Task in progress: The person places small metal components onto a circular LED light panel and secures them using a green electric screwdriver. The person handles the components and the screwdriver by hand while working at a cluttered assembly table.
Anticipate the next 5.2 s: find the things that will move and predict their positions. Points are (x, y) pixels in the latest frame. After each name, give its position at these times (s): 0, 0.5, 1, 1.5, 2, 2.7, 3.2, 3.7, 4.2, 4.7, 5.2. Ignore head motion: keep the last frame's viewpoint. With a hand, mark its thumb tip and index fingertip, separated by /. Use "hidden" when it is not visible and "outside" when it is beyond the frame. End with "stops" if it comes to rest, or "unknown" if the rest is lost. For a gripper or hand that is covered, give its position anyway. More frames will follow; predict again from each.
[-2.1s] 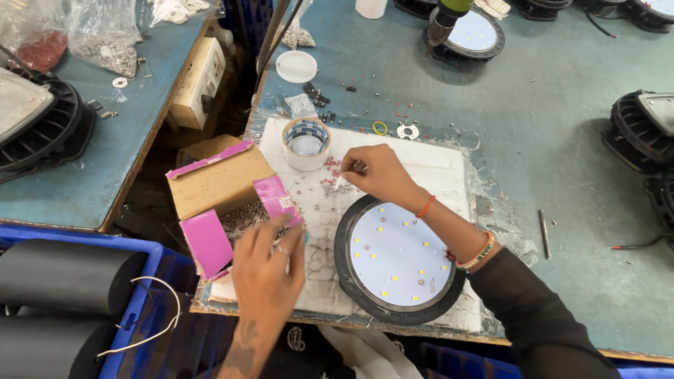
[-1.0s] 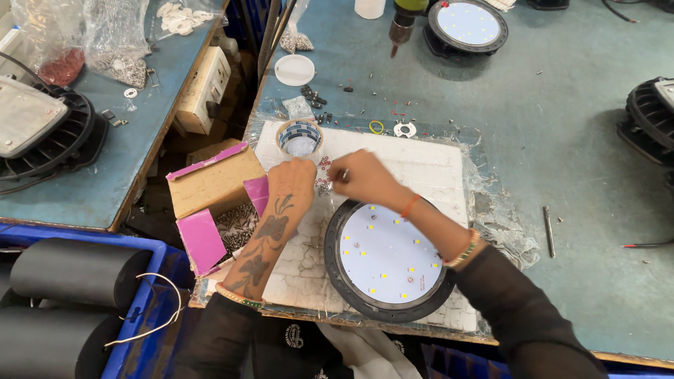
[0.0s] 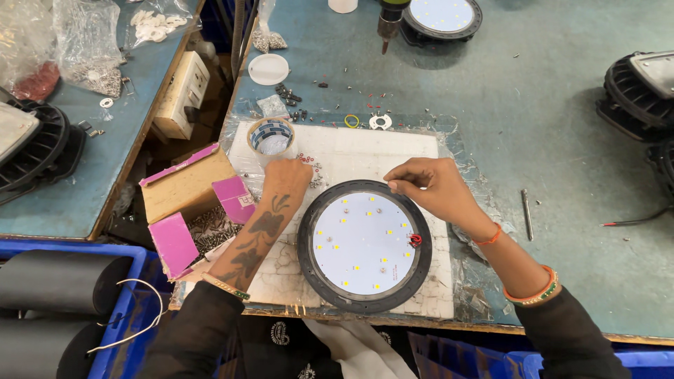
small silver screw: (385, 181) (386, 187) (350, 227) (345, 236) (352, 235) (406, 240) (392, 229) (392, 229) (390, 228) stops
small red washer: hidden (307, 180) (347, 229) (341, 236) (351, 237) (406, 242) (392, 229) (392, 230) (390, 229) (387, 230) hidden
left hand: (297, 177)/(299, 180) (303, 186)/(303, 185) (334, 231)/(316, 221) (330, 235)/(316, 220) (339, 243)/(327, 226) (384, 297)/(384, 270) (356, 270)/(357, 254) (353, 269)/(353, 254) stops
right hand: (392, 185)/(387, 179) (392, 195)/(388, 186) (359, 232)/(354, 223) (352, 240)/(350, 235) (356, 238)/(357, 232) (412, 245)/(410, 235) (396, 232)/(390, 224) (395, 231)/(393, 226) (392, 231)/(392, 224) (395, 231)/(391, 223) (404, 235)/(389, 225)

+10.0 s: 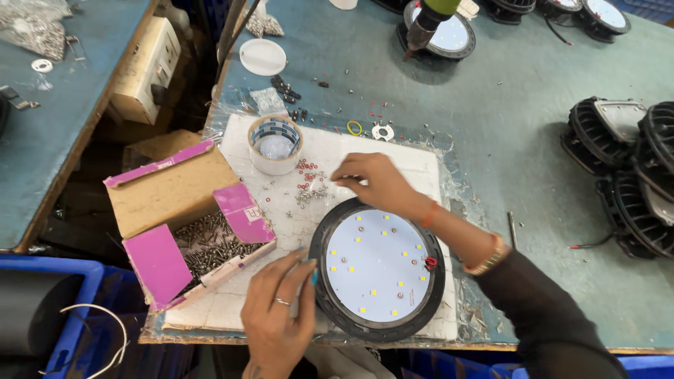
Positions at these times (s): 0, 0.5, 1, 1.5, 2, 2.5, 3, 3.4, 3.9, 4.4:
small silver screw: hidden hidden (346, 183) (396, 178) (388, 182) (397, 187) (403, 216) (411, 231) (402, 238) (395, 253)
small red washer: hidden hidden hidden hidden hidden hidden (394, 211) (393, 228) (393, 237) (381, 253)
left hand: (307, 279)/(308, 263) (295, 266)/(297, 253) (304, 252)/(306, 238) (304, 196)/(313, 192) (312, 185)/(315, 183) (321, 180)/(323, 180) (395, 211)/(394, 212) (390, 227)/(391, 226) (389, 238)/(389, 235) (377, 257)/(383, 250)
right hand: (339, 184)/(333, 180) (312, 195)/(309, 194) (348, 188)/(349, 184) (404, 178)/(396, 174) (391, 183)/(387, 182) (402, 189)/(398, 187) (411, 223)/(405, 217) (417, 237)/(416, 231) (407, 244)/(404, 237) (400, 257)/(402, 251)

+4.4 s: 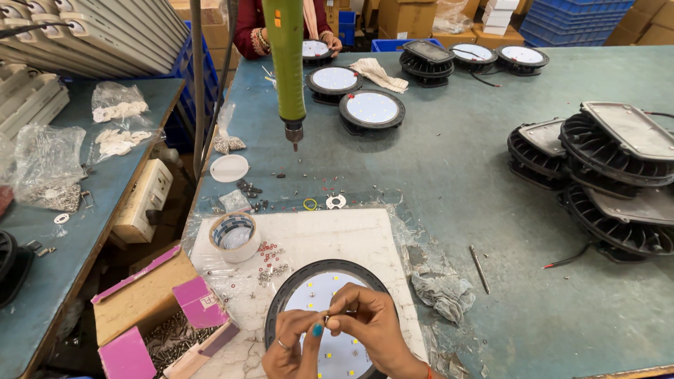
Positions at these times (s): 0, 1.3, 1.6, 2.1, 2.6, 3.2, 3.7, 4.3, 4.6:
small silver screw: (326, 318) (331, 323) (333, 329) (343, 334) (348, 332) (349, 349) (351, 352) (340, 371) (347, 378)
small red washer: (323, 320) (328, 326) (331, 331) (341, 336) (347, 334) (347, 352) (349, 354) (339, 374) outside
left hand: (321, 325)/(323, 316) (323, 326)/(329, 324) (326, 331)/(331, 327) (337, 338)/(338, 334) (339, 344)/(337, 330) (346, 348)/(344, 343) (348, 355)/(358, 356) outside/(320, 373) outside/(317, 373)
right hand: (331, 321)/(334, 314) (336, 331)/(335, 316) (336, 335)/(337, 323) (348, 336)/(349, 327) (354, 338)/(353, 330) (352, 348)/(353, 338) (358, 361)/(356, 345) outside/(353, 368) (350, 378)/(347, 375)

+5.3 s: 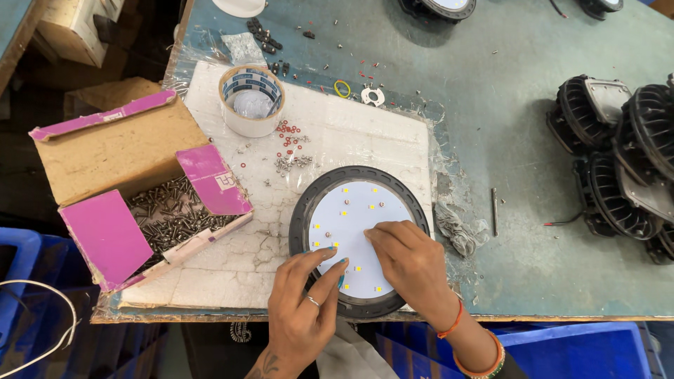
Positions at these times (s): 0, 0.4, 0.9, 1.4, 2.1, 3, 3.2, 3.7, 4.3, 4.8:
green electric screwdriver: outside outside outside outside (557, 38) (626, 186) (608, 195) (592, 197) (579, 200) (593, 196)
small red washer: (372, 264) (368, 242) (365, 241) hidden hidden hidden hidden hidden hidden hidden
left hand: (334, 282)/(342, 259) (334, 281)/(342, 259) (350, 255)/(357, 235) (362, 253)/(370, 238) (369, 248)/(373, 238) (390, 266)/(385, 219) stops
right hand: (375, 241)/(370, 232) (387, 256)/(369, 241) (386, 258)/(368, 241) (455, 183)/(453, 172) (606, 14)/(525, 26) (628, 232)/(523, 188) (588, 239)/(507, 198) (578, 241)/(501, 200) (567, 239)/(496, 203) (575, 238)/(502, 202)

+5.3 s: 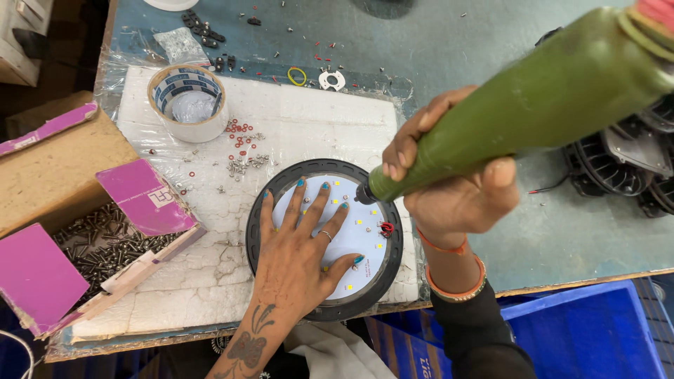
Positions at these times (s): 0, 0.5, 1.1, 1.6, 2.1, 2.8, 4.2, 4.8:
green electric screwdriver: (516, 107) (480, 106) (509, 96) (439, 105) (417, 106) (399, 109) (381, 182) (516, 240)
left hand: (355, 257)/(344, 209) (356, 257)/(342, 210) (354, 261)/(341, 213) (321, 272)/(285, 220) (265, 249)/(240, 209) (269, 248)/(248, 210) (263, 251)/(260, 215) (271, 237)/(267, 211)
right hand: (506, 166)/(432, 134) (466, 161)/(408, 131) (515, 144)/(427, 118) (442, 155)/(377, 118) (420, 156)/(358, 127) (398, 152)/(345, 126) (373, 238)/(318, 195) (603, 304)/(459, 242)

